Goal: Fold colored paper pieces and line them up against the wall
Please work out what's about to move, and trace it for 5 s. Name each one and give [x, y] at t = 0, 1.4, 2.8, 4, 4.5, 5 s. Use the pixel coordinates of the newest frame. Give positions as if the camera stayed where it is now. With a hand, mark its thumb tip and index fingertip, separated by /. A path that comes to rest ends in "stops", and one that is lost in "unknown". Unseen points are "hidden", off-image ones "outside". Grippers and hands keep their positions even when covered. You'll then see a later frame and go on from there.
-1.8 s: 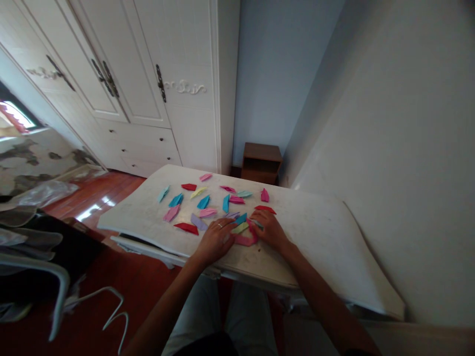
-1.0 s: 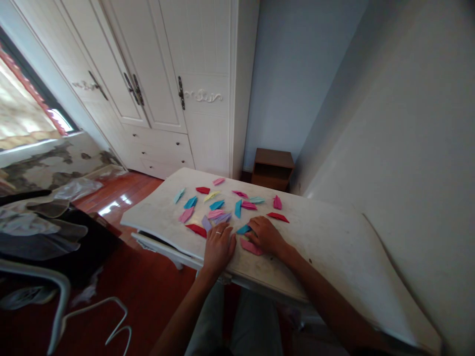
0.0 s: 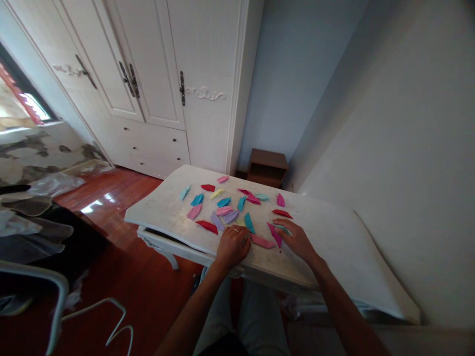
light blue folded paper: [281, 228] [289, 227] [289, 227] [289, 229] [313, 242] [315, 236]
left hand: [248, 238]/[251, 234] [242, 232]/[235, 245] [242, 232]/[235, 245] [302, 239]/[299, 251] [306, 240]/[300, 237] [314, 240]/[306, 246]
right hand: [275, 229]/[271, 223] [306, 240]/[309, 256] [309, 234]/[309, 248] [298, 231]/[294, 230] [321, 237]/[319, 234] [331, 242]/[330, 234]

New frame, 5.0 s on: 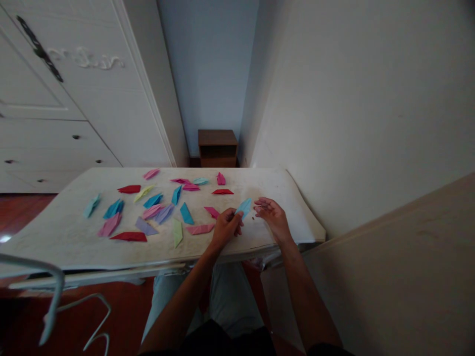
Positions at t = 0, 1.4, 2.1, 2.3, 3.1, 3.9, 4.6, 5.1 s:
light blue folded paper: [244, 208] [246, 210] [274, 192] [281, 189] [284, 186] [286, 176] stops
left hand: [244, 212]/[241, 219] [240, 212]/[241, 216] [241, 217]/[243, 212] [242, 216]/[244, 213] [249, 222]/[252, 222] [250, 225]/[253, 224] [249, 237]/[254, 238] [249, 238]/[253, 240]
right hand: [257, 209]/[258, 201] [245, 215]/[245, 217] [275, 191]/[273, 191] [284, 189]/[282, 186] [290, 190]/[283, 185] [292, 184]/[287, 178] [287, 188]/[284, 183] [286, 188]/[285, 184]

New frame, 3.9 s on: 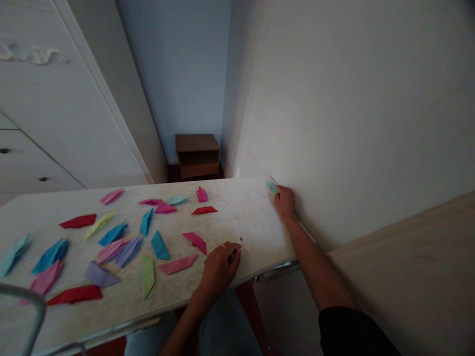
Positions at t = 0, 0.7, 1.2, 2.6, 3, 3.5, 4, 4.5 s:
magenta folded paper: [196, 241] [196, 241] [196, 241] [196, 241] [185, 243] stops
left hand: [238, 251]/[242, 249] [239, 267]/[244, 267] [239, 269]/[244, 269] [140, 279]/[147, 273] [138, 277]/[140, 271] [125, 267]/[129, 251] [114, 266]/[122, 260] [121, 267]/[121, 263]
right hand: [279, 194]/[273, 187] [274, 198]/[271, 192] [273, 198]/[272, 194] [196, 260]/[198, 252] [185, 259]/[187, 245] stops

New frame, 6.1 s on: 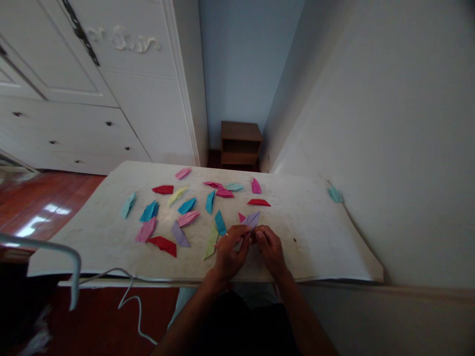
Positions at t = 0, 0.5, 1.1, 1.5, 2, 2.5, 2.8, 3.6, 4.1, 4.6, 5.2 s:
light blue folded paper: [335, 195] [335, 195] [335, 195] [335, 195] [335, 195] [335, 195] [335, 195] [328, 184] stops
lavender folded paper: [252, 221] [252, 220] [251, 228] [261, 224] [315, 190] [321, 193] [324, 194] [318, 184] stops
left hand: [248, 237]/[252, 231] [250, 242]/[259, 238] [251, 232]/[246, 227] [263, 224]/[258, 226] [321, 186]/[310, 191] unknown
right hand: [258, 232]/[252, 239] [259, 229]/[256, 232] [259, 233]/[254, 238] [270, 229]/[263, 234] [284, 227]/[280, 232] [315, 208]/[309, 211] [333, 202]/[335, 196] [322, 193]/[330, 187] [321, 193]/[324, 188] stops

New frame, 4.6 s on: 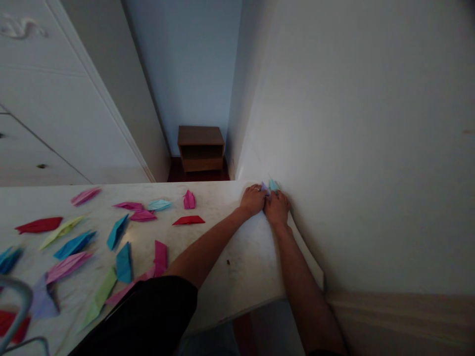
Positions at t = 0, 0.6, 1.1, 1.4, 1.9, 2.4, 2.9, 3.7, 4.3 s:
light pink folded paper: [69, 266] [69, 266] [69, 266] [69, 266] [69, 266] [68, 270] [64, 271] [61, 302] [60, 301]
left hand: [265, 197]/[266, 194] [262, 197]/[266, 188] [260, 204]/[265, 198] [242, 224]/[248, 220] [74, 322]/[90, 308] [60, 340]/[67, 343] [66, 337]/[74, 339] [38, 324]/[72, 309] [27, 332]/[61, 309]
right hand: [268, 199]/[271, 192] [268, 199]/[271, 191] [269, 200]/[271, 192] [257, 206]/[255, 198] [135, 282]/[135, 268] [73, 258]/[86, 253] [78, 263]/[80, 264] [44, 319]/[75, 271] [48, 316]/[64, 308]

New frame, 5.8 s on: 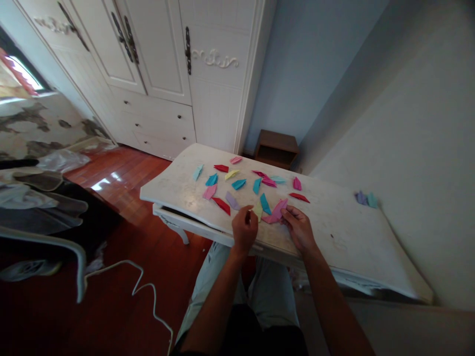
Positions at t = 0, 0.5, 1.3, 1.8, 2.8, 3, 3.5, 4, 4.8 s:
light pink folded paper: [279, 211] [297, 214] [314, 208] [345, 195] [349, 193] stops
left hand: [251, 213]/[255, 208] [254, 218]/[258, 215] [257, 218]/[258, 217] [257, 217]/[257, 215] [329, 213]/[333, 213] [335, 216]/[340, 216] [338, 215]/[343, 215] [332, 215]/[337, 215] [329, 216]/[334, 215]
right hand: [281, 210]/[279, 211] [300, 217]/[298, 215] [317, 208]/[309, 207] [346, 192]/[342, 194] [343, 198]/[340, 195] [342, 200]/[337, 198] [342, 200]/[341, 193] stops

